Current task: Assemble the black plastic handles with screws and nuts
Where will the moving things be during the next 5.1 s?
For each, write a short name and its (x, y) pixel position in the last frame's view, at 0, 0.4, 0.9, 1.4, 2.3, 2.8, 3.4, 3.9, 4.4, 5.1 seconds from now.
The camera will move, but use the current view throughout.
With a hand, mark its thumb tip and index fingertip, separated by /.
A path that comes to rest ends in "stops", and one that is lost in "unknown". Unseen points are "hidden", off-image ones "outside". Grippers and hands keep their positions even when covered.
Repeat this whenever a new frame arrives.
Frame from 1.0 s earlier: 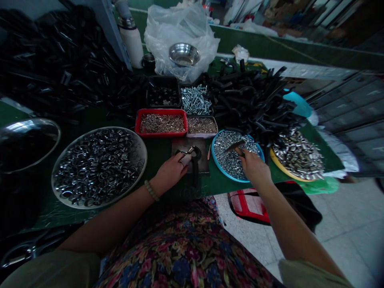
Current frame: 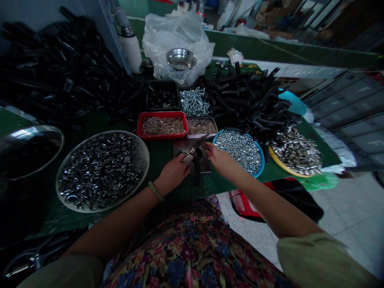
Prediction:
wooden-handled hammer: (209, 148) (215, 153) (228, 156) (230, 157) (205, 159) (238, 151) (250, 166) stops
black hand gripper with spring: (193, 158) (193, 160) (193, 160) (198, 158) (192, 159) (195, 160) (204, 158) (198, 158) (200, 157) (177, 157)
left hand: (190, 169)/(190, 163) (197, 123)/(196, 125) (200, 125)/(202, 124) (197, 159)/(196, 158) (185, 180)/(191, 171) (53, 137)/(55, 134) (51, 145)/(48, 143) (175, 147)/(172, 141) (187, 152)/(184, 152) (162, 185)/(168, 172)
right hand: (209, 152)/(204, 144) (211, 157)/(207, 148) (223, 160)/(218, 153) (223, 161)/(219, 153) (210, 164)/(205, 156) (233, 156)/(235, 151) (206, 162)/(210, 162) (210, 159)/(209, 170) (211, 158)/(209, 172) (173, 173)/(175, 171)

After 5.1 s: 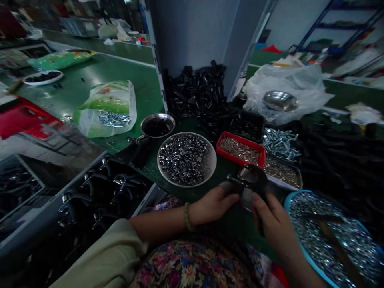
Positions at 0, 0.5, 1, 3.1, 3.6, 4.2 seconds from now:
black hand gripper with spring: (247, 184) (137, 143) (140, 148) hidden hidden hidden
left hand: (236, 198)/(241, 191) (127, 141)/(129, 142) (131, 139)/(134, 149) (179, 155)/(182, 148) (263, 131)/(261, 129) (257, 135)/(255, 132)
right hand: (249, 196)/(246, 195) (131, 143)/(139, 146) (136, 141)/(138, 147) (276, 148)/(275, 149) (275, 151)/(274, 150) (298, 155)/(296, 152)

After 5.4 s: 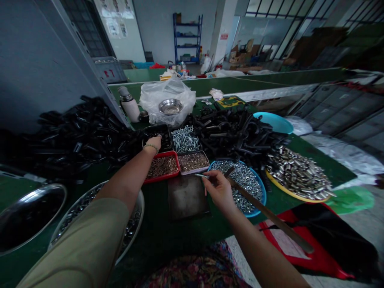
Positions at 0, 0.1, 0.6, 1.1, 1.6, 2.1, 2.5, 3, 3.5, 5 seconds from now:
silver screw: (203, 176) (203, 177) (190, 187) (179, 213) (178, 219) (193, 213) (245, 201) (217, 206) (200, 206) (182, 201)
small black plastic knob: hidden hidden (183, 183) (174, 218) (177, 227) (217, 218) (248, 212) (223, 217) (208, 212) (185, 208)
left hand: (163, 144)/(162, 141) (163, 143)/(163, 140) (186, 189)/(186, 180) (173, 221)/(174, 212) (127, 211)/(130, 209) (198, 220)/(195, 199) (223, 192)/(228, 192) (213, 201)/(214, 194) (188, 205)/(193, 211) (171, 191)/(161, 172)
right hand: (204, 179)/(203, 176) (203, 180)/(202, 177) (189, 189)/(187, 186) (184, 203)/(186, 213) (179, 221)/(175, 215) (204, 231)/(192, 219) (250, 215)/(247, 206) (226, 218)/(220, 210) (207, 215)/(203, 206) (196, 214)/(182, 209)

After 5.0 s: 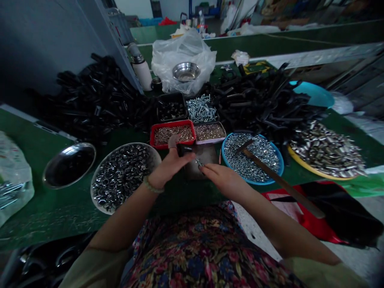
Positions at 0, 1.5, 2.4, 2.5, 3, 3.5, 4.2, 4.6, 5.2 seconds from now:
wooden-handled hammer: (268, 171) (268, 171) (268, 171) (268, 171) (268, 171) (252, 156) (227, 155) (272, 169) (272, 169)
black slotted plastic handle: (185, 150) (202, 175) (194, 161) (196, 161) (197, 164) (198, 162) (198, 163) (196, 154) (206, 154)
silver screw: (199, 164) (208, 177) hidden hidden hidden hidden hidden hidden hidden
small black plastic knob: (202, 170) (215, 181) hidden hidden hidden hidden hidden hidden hidden
left hand: (189, 153)/(179, 137) (214, 186)/(203, 157) (198, 170)/(202, 157) (199, 170)/(200, 155) (199, 170)/(197, 154) (199, 170)/(197, 154) (200, 170)/(202, 155) (192, 147)/(199, 148) (212, 154)/(203, 142)
right hand: (212, 175)/(198, 170) (216, 183)/(215, 173) (183, 132)/(179, 130) (191, 139)/(187, 137) (201, 155)/(202, 157) (244, 158)/(248, 150) (226, 159)/(222, 150) (278, 152)/(276, 150) unknown

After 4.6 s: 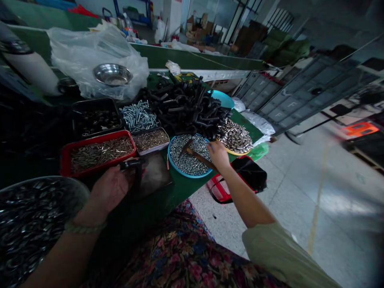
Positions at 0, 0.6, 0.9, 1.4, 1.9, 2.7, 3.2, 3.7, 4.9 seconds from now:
black slotted plastic handle: (133, 170) (145, 167) (144, 175) (134, 175) (141, 176) (145, 173) (142, 193) (133, 193) (133, 178)
black curved plastic handle: hidden hidden hidden hidden hidden (195, 107) (170, 174) (171, 189) (145, 164)
silver coil spring: hidden hidden (180, 151) (141, 168) (148, 168) (143, 162) (136, 170) (138, 178) (141, 170)
left hand: (125, 164)/(137, 161) (150, 165)/(141, 154) (142, 160)/(141, 157) (146, 176)/(130, 156) (151, 174)/(145, 158) (149, 166)/(145, 166) (139, 172)/(142, 175) (142, 182)/(142, 179) (132, 186)/(135, 171)

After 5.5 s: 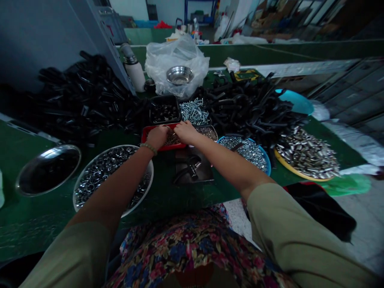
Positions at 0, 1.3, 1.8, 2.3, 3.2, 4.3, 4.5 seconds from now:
wooden-handled hammer: (240, 150) (240, 150) (221, 161) (199, 161) (210, 159) (251, 171) (251, 171)
black slotted plastic handle: (191, 171) (191, 171) (193, 172) (191, 171) (190, 170) (186, 165) (187, 165)
black curved plastic handle: (188, 160) (192, 159) (191, 159) (187, 161) (190, 158) (200, 172) (200, 171)
silver coil spring: (197, 166) (197, 166) (198, 164) (195, 166) (197, 164) (193, 160) (193, 160)
left hand: (169, 133)/(170, 133) (186, 162)/(189, 149) (189, 171)/(191, 164) (186, 172)/(184, 155) (185, 174)/(185, 157) (191, 177)/(193, 169) (192, 177)/(192, 171)
right hand: (177, 134)/(176, 133) (215, 161)/(214, 152) (221, 163)/(216, 157) (200, 165)/(195, 159) (211, 161)/(207, 154) (219, 182)/(217, 182) (220, 171)/(214, 169)

